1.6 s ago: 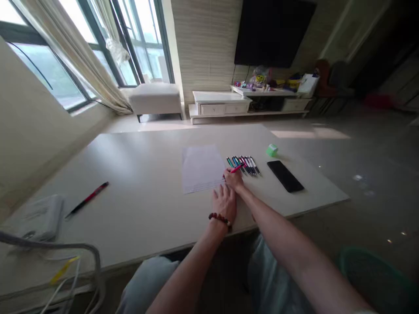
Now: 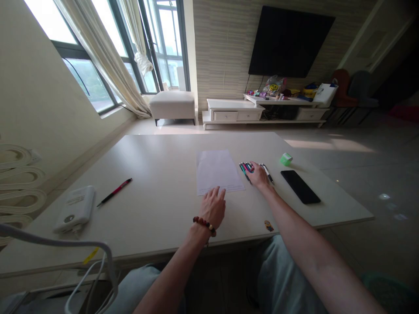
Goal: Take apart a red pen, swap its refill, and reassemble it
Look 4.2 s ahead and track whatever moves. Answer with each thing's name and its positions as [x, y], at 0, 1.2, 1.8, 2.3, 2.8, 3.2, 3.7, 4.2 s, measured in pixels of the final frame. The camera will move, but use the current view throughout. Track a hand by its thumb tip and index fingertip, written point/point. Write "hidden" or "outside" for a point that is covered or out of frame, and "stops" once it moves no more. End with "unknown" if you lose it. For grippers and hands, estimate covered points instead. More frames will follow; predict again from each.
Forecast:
red pen barrel: [121, 188] [179, 176] [205, 174] [205, 176] [202, 178] [208, 193] stops
black pen grip section: [105, 201] [201, 180] [219, 181] [222, 183] [218, 183] [226, 189] [221, 191] [220, 192]
left hand: [223, 201]/[226, 190] [196, 180]/[194, 181] [213, 171]/[209, 172] [213, 172]/[209, 174] [209, 174]/[207, 175] [216, 194]/[215, 196] stops
right hand: [247, 170]/[249, 163] [209, 175]/[203, 194] [223, 182]/[220, 189] [224, 179]/[219, 193] [223, 182]/[221, 192] [224, 192]/[224, 194] [220, 192]/[221, 193] [219, 192]/[220, 192]

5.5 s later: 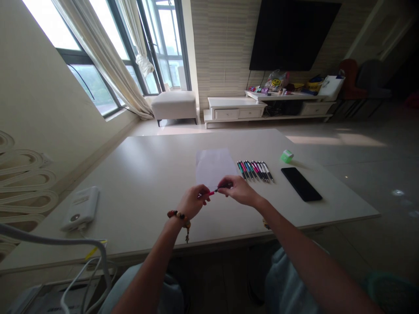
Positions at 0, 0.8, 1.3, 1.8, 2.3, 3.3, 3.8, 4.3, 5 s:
red pen barrel: [205, 195] [216, 203] [210, 205] [212, 207] [206, 207] [202, 197] [204, 206] [204, 206] [200, 202]
black pen grip section: [221, 188] [230, 170] [231, 201] [228, 202] stops
thin pen refill: hidden [222, 187] [213, 191] [214, 192] [206, 193] [215, 204] [215, 204] [215, 204] [212, 199]
small pen spring: hidden hidden hidden [216, 184] [220, 200] [220, 200] [220, 200] [220, 200] hidden
left hand: [210, 196]/[210, 196] [223, 196]/[224, 200] [216, 200]/[217, 204] [217, 201]/[219, 206] [209, 200]/[211, 205] [208, 195]/[206, 198] unknown
right hand: [218, 190]/[219, 189] [230, 169]/[226, 169] [225, 195]/[228, 190] [217, 181]/[217, 184] [216, 190]/[218, 194] [226, 187]/[229, 191] unknown

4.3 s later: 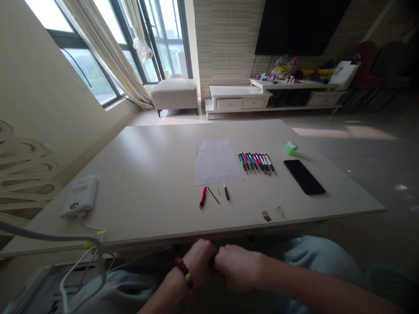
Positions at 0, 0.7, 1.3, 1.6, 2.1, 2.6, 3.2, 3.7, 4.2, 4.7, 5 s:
red pen barrel: [203, 197] [199, 193] [204, 194] [204, 193] [195, 194] [199, 195] [202, 195] stops
black pen grip section: [227, 193] [227, 193] [227, 193] [227, 193] [227, 193] [227, 193] [227, 193] [227, 193] [226, 195] [213, 171] [204, 183]
thin pen refill: [214, 195] [210, 190] [206, 172] [205, 185] [199, 182] [203, 183] [207, 183] [204, 185] [204, 184] [206, 185] hidden
small pen spring: [219, 192] hidden hidden hidden [218, 191] [213, 170] [209, 175] [205, 180] hidden hidden hidden
left hand: [221, 243]/[218, 245] [201, 194]/[199, 197] [207, 195]/[205, 196] [206, 195]/[206, 193] [198, 191]/[202, 195] [201, 192]/[205, 197] [204, 192]/[208, 198] [203, 192]/[207, 197] [202, 192]/[206, 197] [204, 192]/[208, 198] [204, 193]/[209, 195]
right hand: [230, 279]/[224, 277] [212, 199]/[213, 195] [206, 184]/[207, 184] [204, 183]/[206, 189] [218, 188]/[221, 187] [212, 172]/[211, 171] [209, 173]/[210, 171] [204, 180]/[207, 178] [223, 188]/[227, 188] [220, 163]/[219, 165] [208, 176]/[210, 177]

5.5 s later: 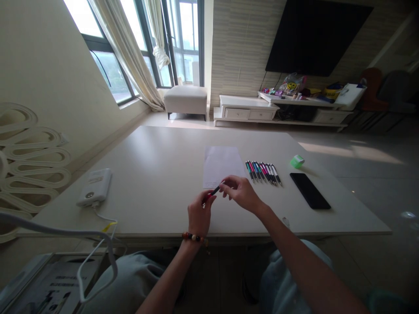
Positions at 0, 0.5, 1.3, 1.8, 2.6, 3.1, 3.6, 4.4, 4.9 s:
red pen barrel: [207, 200] [208, 199] [209, 199] [209, 198] [214, 200] [215, 200] [216, 201] [244, 169] [263, 172]
black pen grip section: [216, 189] [219, 190] [217, 188] [216, 186] [218, 188] [220, 189] [219, 190] [233, 179] [250, 187]
left hand: [213, 197]/[214, 192] [213, 196]/[216, 193] [217, 195]/[218, 194] [216, 193]/[219, 191] [220, 194]/[223, 195] [222, 194]/[225, 196] [223, 195]/[224, 199] [244, 212]/[246, 214] [253, 225]/[252, 226]
right hand: [221, 187]/[220, 188] [221, 185]/[224, 191] [221, 184]/[221, 184] [220, 183]/[219, 182] [220, 181]/[218, 180] [221, 182]/[217, 183] [218, 183]/[217, 185] [249, 160]/[247, 165] [271, 159]/[271, 173]

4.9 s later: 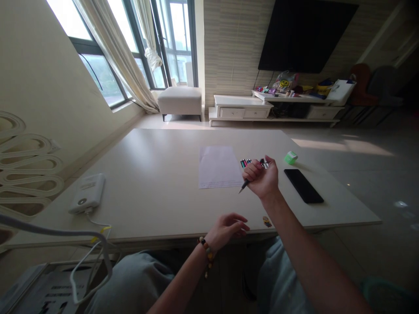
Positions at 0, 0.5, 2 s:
black pen grip section: [244, 186] [243, 186] [241, 177]
left hand: [247, 222]/[247, 224] [247, 222]/[247, 224] [245, 202]/[242, 189]
right hand: [263, 157]/[263, 170] [265, 154]/[262, 169] [242, 175]/[239, 178]

